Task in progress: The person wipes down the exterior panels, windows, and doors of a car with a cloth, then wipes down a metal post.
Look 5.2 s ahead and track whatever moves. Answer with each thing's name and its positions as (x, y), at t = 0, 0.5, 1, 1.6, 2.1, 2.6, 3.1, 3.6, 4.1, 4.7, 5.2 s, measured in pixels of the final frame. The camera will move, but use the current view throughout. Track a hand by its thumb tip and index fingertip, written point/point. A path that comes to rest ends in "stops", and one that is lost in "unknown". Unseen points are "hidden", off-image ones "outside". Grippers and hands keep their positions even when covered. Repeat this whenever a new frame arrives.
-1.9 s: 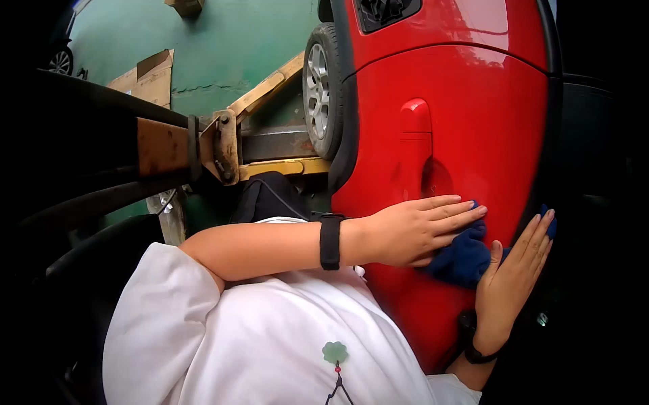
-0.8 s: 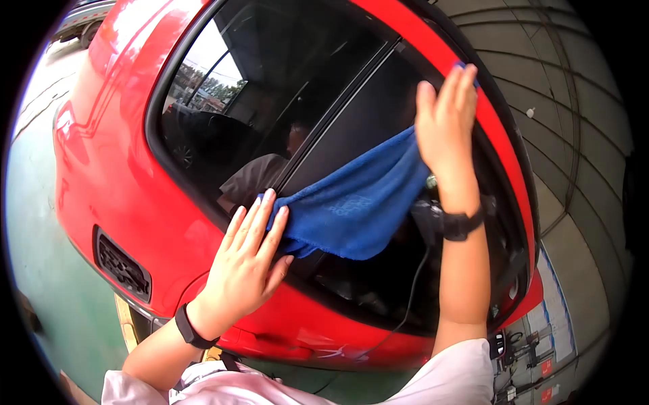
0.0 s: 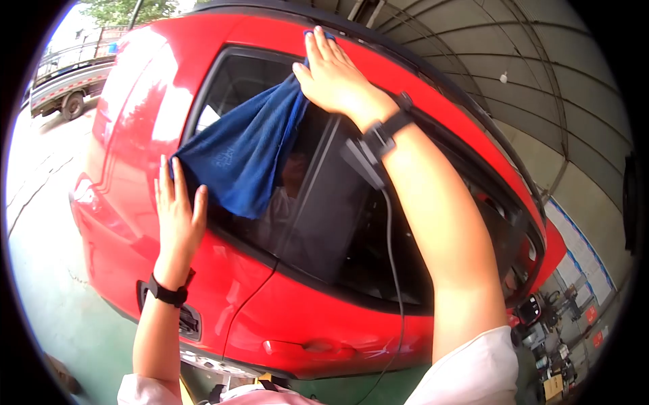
blue microfiber cloth: (246, 145) (207, 142) (363, 158) (481, 221) (491, 245) (450, 233) (320, 182) (253, 207) (220, 257) (325, 181) (405, 266)
left hand: (199, 187)/(173, 158) (191, 216)/(174, 181) (354, 248)/(347, 208) (466, 283)/(473, 256) (465, 285)/(477, 259) (409, 275)/(420, 241) (271, 248)/(251, 214) (227, 283)/(191, 256) (192, 276)/(161, 252) (299, 238)/(282, 204) (369, 300)/(373, 274)
right hand: (297, 64)/(313, 33) (214, 29)/(237, 12) (397, 58)/(397, 60) (507, 153)/(502, 147) (526, 193)/(533, 193) (484, 134)/(489, 124) (332, 47)/(356, 28) (217, 97)/(222, 52) (205, 168)/(194, 129) (395, 100)/(409, 66) (453, 230)/(478, 206)

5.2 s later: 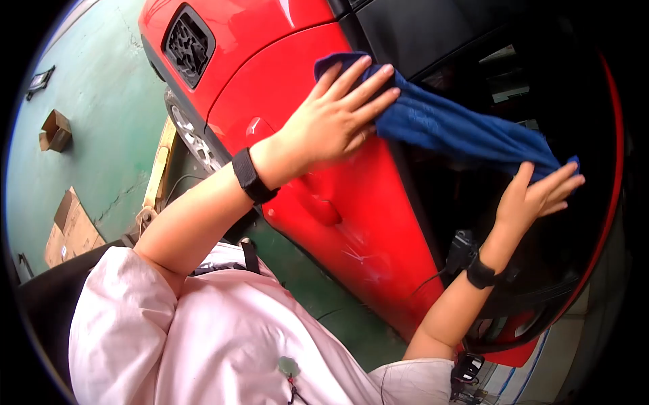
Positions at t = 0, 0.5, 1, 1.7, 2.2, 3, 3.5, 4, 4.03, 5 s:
blue microfiber cloth: (446, 124) (398, 216) (298, 135) (257, 163) (323, 234) (274, 208) (225, 153) (183, 89) (182, 84) (205, 40)
left hand: (368, 125)/(398, 89) (364, 208)/(377, 168) (267, 123)/(269, 79) (257, 162)/(254, 122) (298, 229)/(302, 202) (261, 201)/(239, 172) (228, 140)/(197, 118) (182, 77)/(159, 59) (178, 73)/(157, 55) (189, 41)/(189, 14)
right hand: (531, 156)/(576, 162) (460, 216)/(503, 216) (316, 107)/(334, 64) (269, 187)/(267, 150) (341, 241)/(346, 223) (296, 225)/(285, 211) (242, 185)/(234, 162) (193, 95)/(190, 72) (194, 92)/(191, 67) (225, 29)/outside

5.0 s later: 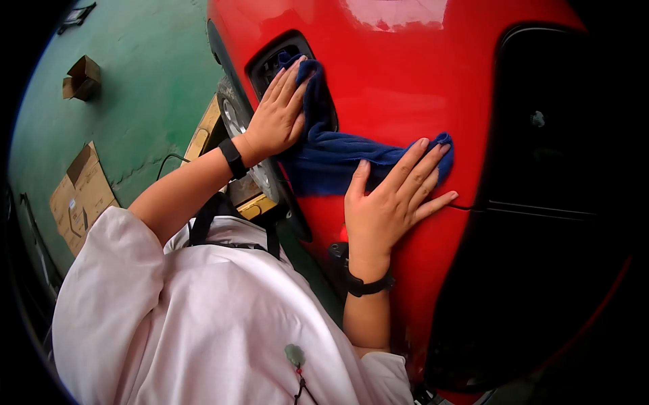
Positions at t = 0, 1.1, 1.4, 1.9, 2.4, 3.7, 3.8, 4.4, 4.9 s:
blue microfiber cloth: (340, 157) (294, 31) (287, 30) (401, 81) (360, 238) (289, 103) (280, 87) (301, 51) (307, 46)
left hand: (302, 111)/(312, 72) (240, 24)/(220, 13) (246, 27)/(222, 16) (361, 67)/(339, 14) (326, 231)/(355, 218) (234, 88)/(237, 72) (233, 63)/(234, 46) (287, 17)/(292, 5) (264, 32)/(269, 16)
right hand: (369, 164)/(424, 139) outside outside (475, 140)/(532, 122) (398, 266)/(442, 264) (379, 105)/(433, 66) unknown

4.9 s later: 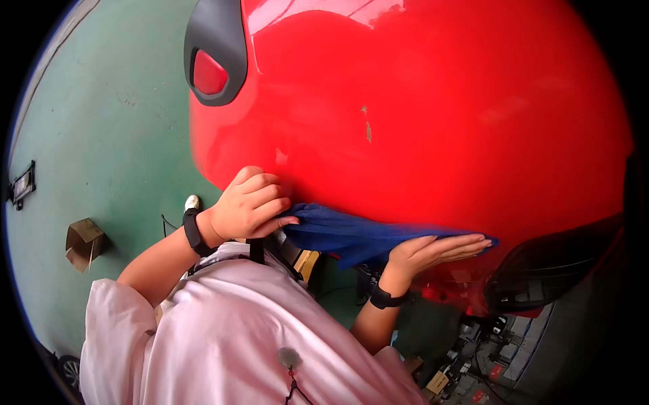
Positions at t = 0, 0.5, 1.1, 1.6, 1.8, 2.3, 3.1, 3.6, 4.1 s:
blue microfiber cloth: (360, 236) (292, 188) (200, 84) (439, 258) (436, 288) (437, 297) (338, 68) (564, 126) (551, 227)
left hand: (292, 217)/(286, 201) (211, 168)/(198, 153) (148, 89)/(144, 83) (382, 271)/(407, 260) (402, 308)/(419, 304) (407, 294)/(404, 285) (187, 7)/(193, 1) (448, 96)/outside (500, 272)/(546, 217)
right hand: (437, 230)/(483, 235) (386, 83)/(490, 33) (254, 4)/outside (496, 254)/(542, 246) (488, 296)/(510, 295) (491, 296)/(508, 299) unknown

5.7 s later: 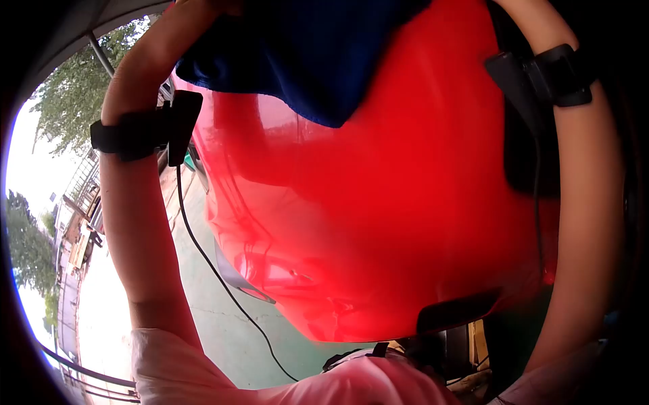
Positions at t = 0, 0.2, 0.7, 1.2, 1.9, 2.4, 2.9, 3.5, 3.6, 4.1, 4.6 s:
blue microfiber cloth: (299, 49) (325, 161) (365, 302) (353, 293) (336, 300) (353, 321) (376, 330) (363, 336) (397, 368) hidden hidden
left hand: (243, 17)/outside (287, 79)/(238, 16) (349, 309)/(339, 278) (327, 290)/(309, 260) (320, 309)/(310, 298) (344, 326)/(334, 309) (365, 334)/(367, 322) (370, 331)/(370, 323) (407, 354)/(407, 351) unknown

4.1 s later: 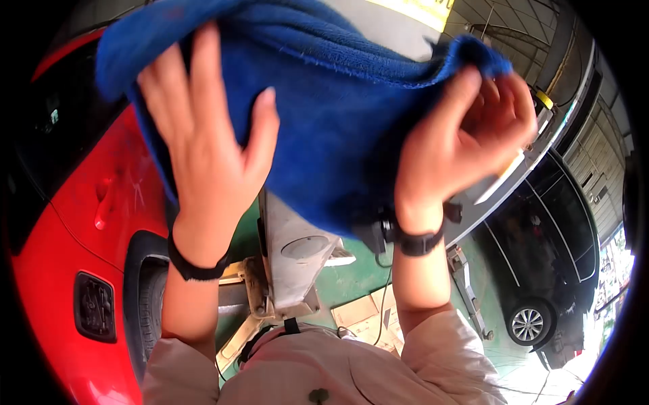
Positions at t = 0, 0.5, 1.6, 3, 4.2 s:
blue microfiber cloth: (314, 111) (310, 233) (306, 252) (315, 233) (337, 225)
left hand: (264, 100)/(217, 37) (304, 245)/(300, 233) (294, 266)/(292, 251) (312, 244)/(304, 228) (351, 225)/(340, 212)
right hand: (450, 67)/(485, 57) (321, 230)/(317, 211) (319, 253)/(311, 243) (332, 235)/(343, 209) (342, 230)/(326, 201)

